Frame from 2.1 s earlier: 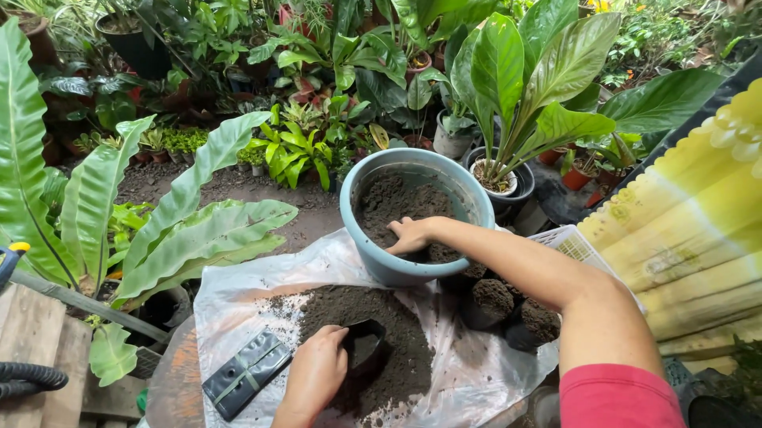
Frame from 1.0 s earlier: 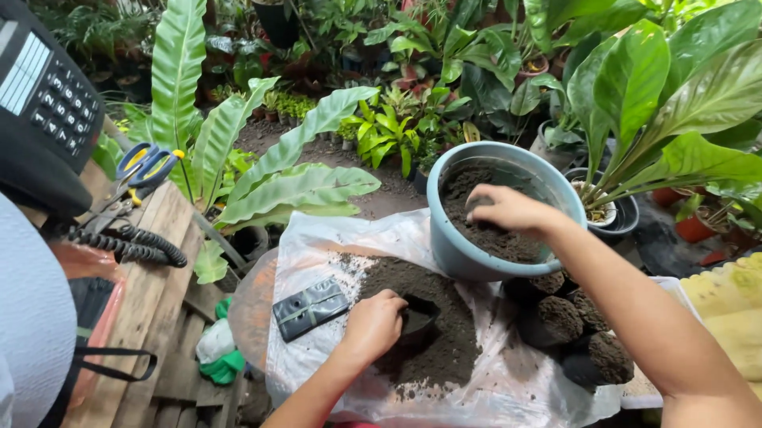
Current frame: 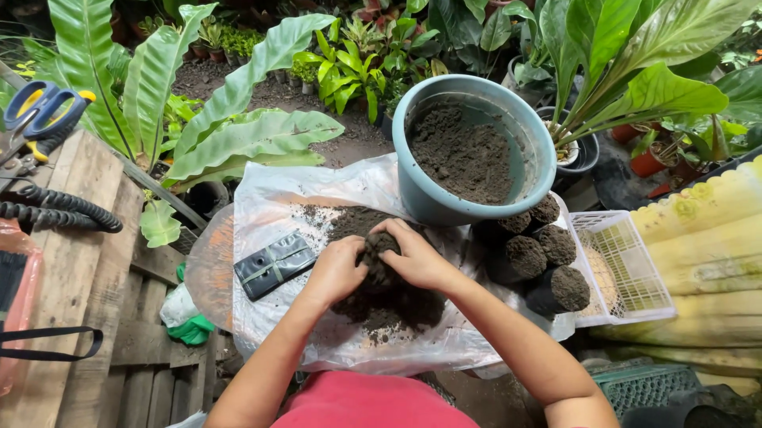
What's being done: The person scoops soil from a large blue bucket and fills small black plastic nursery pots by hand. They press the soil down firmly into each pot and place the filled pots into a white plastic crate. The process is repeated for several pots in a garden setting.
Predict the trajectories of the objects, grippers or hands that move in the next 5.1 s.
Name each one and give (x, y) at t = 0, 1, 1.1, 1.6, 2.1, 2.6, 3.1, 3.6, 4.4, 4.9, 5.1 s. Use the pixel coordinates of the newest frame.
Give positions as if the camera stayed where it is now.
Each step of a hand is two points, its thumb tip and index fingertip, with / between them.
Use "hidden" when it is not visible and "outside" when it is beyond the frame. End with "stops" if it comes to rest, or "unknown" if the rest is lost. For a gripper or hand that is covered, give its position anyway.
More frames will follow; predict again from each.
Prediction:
small black plastic nursery pot: (379, 271) (377, 272) (380, 271) (376, 275) (392, 250) (382, 264) (379, 270) (377, 264) stops
left hand: (364, 263)/(369, 250) (362, 262)/(371, 244) (361, 263)/(370, 244) (365, 262)/(374, 248) (368, 239)/(381, 224) (362, 260)/(367, 223) (355, 262)/(354, 234) (359, 273)/(362, 265) (367, 255)/(358, 240) (360, 249)/(361, 239) (359, 251)/(360, 241)
right hand: (383, 254)/(374, 236) (380, 255)/(376, 250) (393, 259)/(379, 250) (387, 277)/(383, 270) (415, 234)/(421, 238) (396, 253)/(404, 247) (408, 257)/(407, 244) (375, 279)/(383, 275) (387, 283)/(377, 251) (375, 297)/(366, 265) (384, 297)/(367, 264)

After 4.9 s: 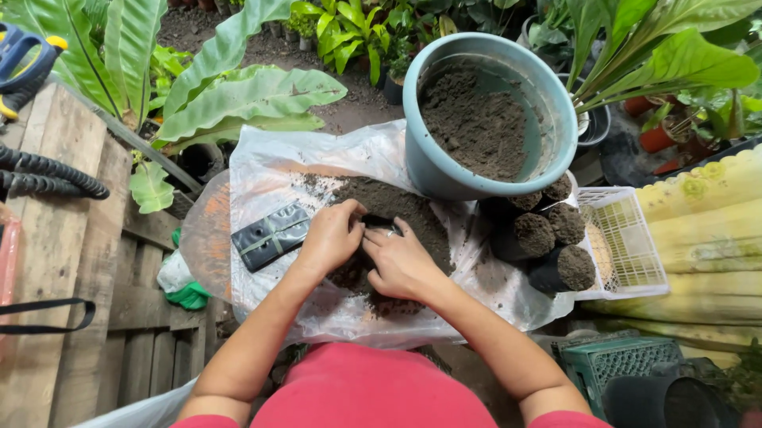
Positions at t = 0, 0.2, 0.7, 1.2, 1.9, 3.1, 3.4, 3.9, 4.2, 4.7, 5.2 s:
small black plastic nursery pot: (373, 235) (377, 237) (379, 246) (388, 226) (388, 235) (379, 238) (379, 232) (376, 235) (374, 235) (373, 238) (370, 244)
left hand: (359, 223)/(361, 212) (358, 225)/(360, 214) (361, 235)/(367, 230) (367, 231)/(374, 214) (369, 237)/(369, 216) (362, 228)/(365, 215) (365, 225)/(370, 213) (362, 223)/(366, 208) (355, 221)/(359, 206) (351, 231)/(356, 215) (354, 272)/(356, 225)
right hand: (374, 273)/(365, 239) (383, 273)/(367, 238) (395, 235)/(397, 230) (402, 202)/(397, 182) (399, 213)/(402, 195) (389, 263)/(392, 231) (380, 264)/(378, 240) (382, 269)/(379, 253) (384, 267)/(383, 257) (390, 262)/(392, 251) (374, 274)/(383, 235)

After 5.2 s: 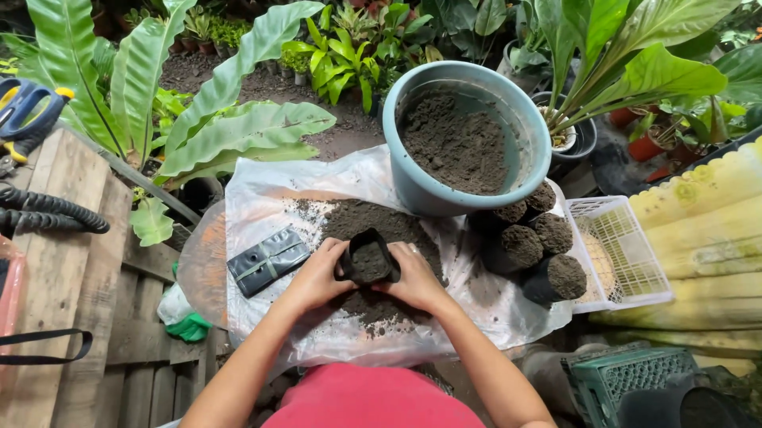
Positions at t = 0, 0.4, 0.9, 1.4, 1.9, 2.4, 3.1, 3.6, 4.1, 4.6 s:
small black plastic nursery pot: (368, 259) (376, 258) (373, 260) (370, 263) (363, 261) (381, 268) (381, 268) (381, 268) (381, 268) (371, 258)
left hand: (355, 288)/(354, 242) (365, 291)/(359, 241) (348, 265)/(347, 236) (351, 260)/(362, 244) (350, 260)/(361, 238) (395, 228)/(390, 197) (476, 194)/(461, 140) (474, 197)/(461, 141) (390, 228)/(394, 210) (358, 256)/(360, 241)
right hand: (374, 288)/(381, 250) (381, 287)/(387, 248) (409, 259)/(391, 238) (384, 267)/(381, 262) (371, 285)/(366, 283) (454, 143)/(458, 129) (439, 178)/(438, 173) (432, 185)/(421, 179) (435, 156)/(429, 156) (375, 179)/(366, 173)

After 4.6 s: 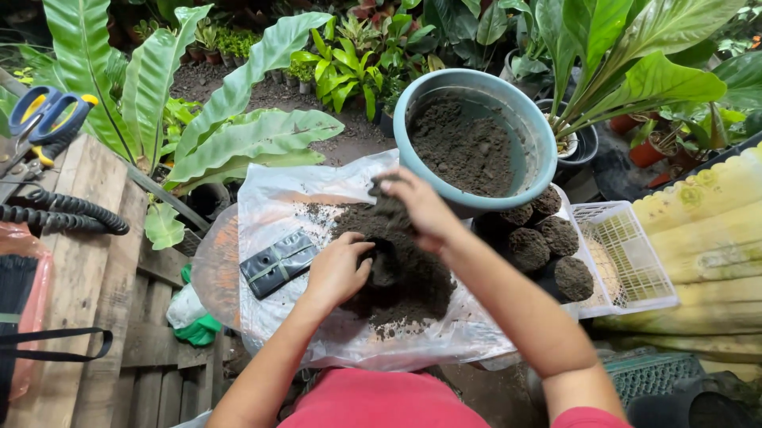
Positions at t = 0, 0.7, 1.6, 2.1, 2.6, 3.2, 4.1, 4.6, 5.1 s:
left hand: (368, 261)/(370, 247) (358, 261)/(363, 244) (352, 278)/(362, 235) (378, 292)/(370, 239) (374, 290)/(368, 235) (368, 300)/(362, 249) (371, 300)/(364, 244) (367, 296)/(361, 245) (368, 295)/(363, 245)
right hand: (386, 186)/(377, 179) (393, 250)/(374, 240) (382, 274)/(377, 265) (404, 279)/(399, 242) (408, 281)/(408, 250) (398, 291)/(409, 251) (402, 283)/(395, 250) (368, 292)/(372, 252) (370, 302)/(375, 269)

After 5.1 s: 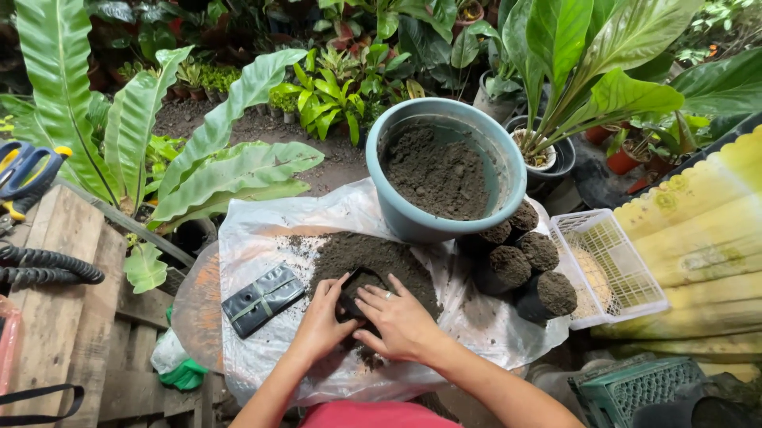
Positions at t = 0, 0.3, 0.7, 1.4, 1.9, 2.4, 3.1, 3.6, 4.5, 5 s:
right hand: (358, 331)/(362, 298) (352, 337)/(349, 294) (350, 336)/(355, 286) (356, 338)/(366, 310) (388, 302)/(379, 270) (389, 307)/(390, 282) (376, 313)/(375, 276) (387, 301)/(369, 278) (365, 317)/(365, 283) (392, 305)/(385, 273)

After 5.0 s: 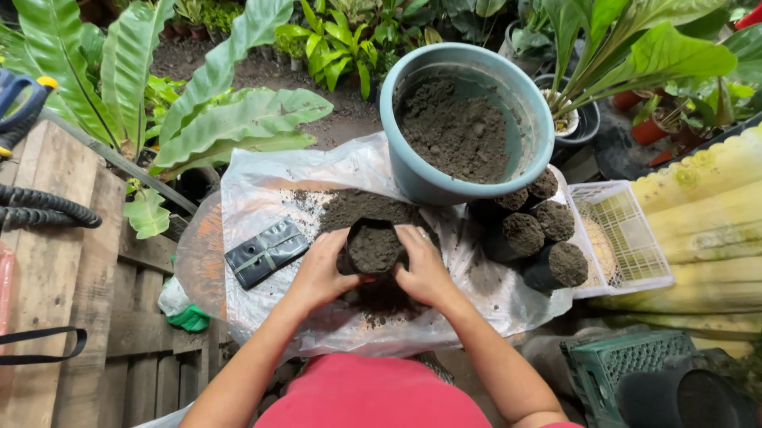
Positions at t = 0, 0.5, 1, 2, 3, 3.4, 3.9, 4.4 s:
left hand: (364, 278)/(357, 229) (328, 258)/(331, 221) (345, 242)/(350, 197) (362, 241)/(373, 226) (365, 287)/(359, 233) (365, 285)/(363, 229) (364, 287)/(357, 230) (346, 277)/(352, 229)
right hand: (397, 264)/(392, 230) (412, 299)/(436, 242) (401, 251)/(404, 209) (392, 245)/(382, 217) (376, 281)/(384, 237) (382, 278)/(381, 232) (397, 265)/(384, 227) (397, 246)/(388, 229)

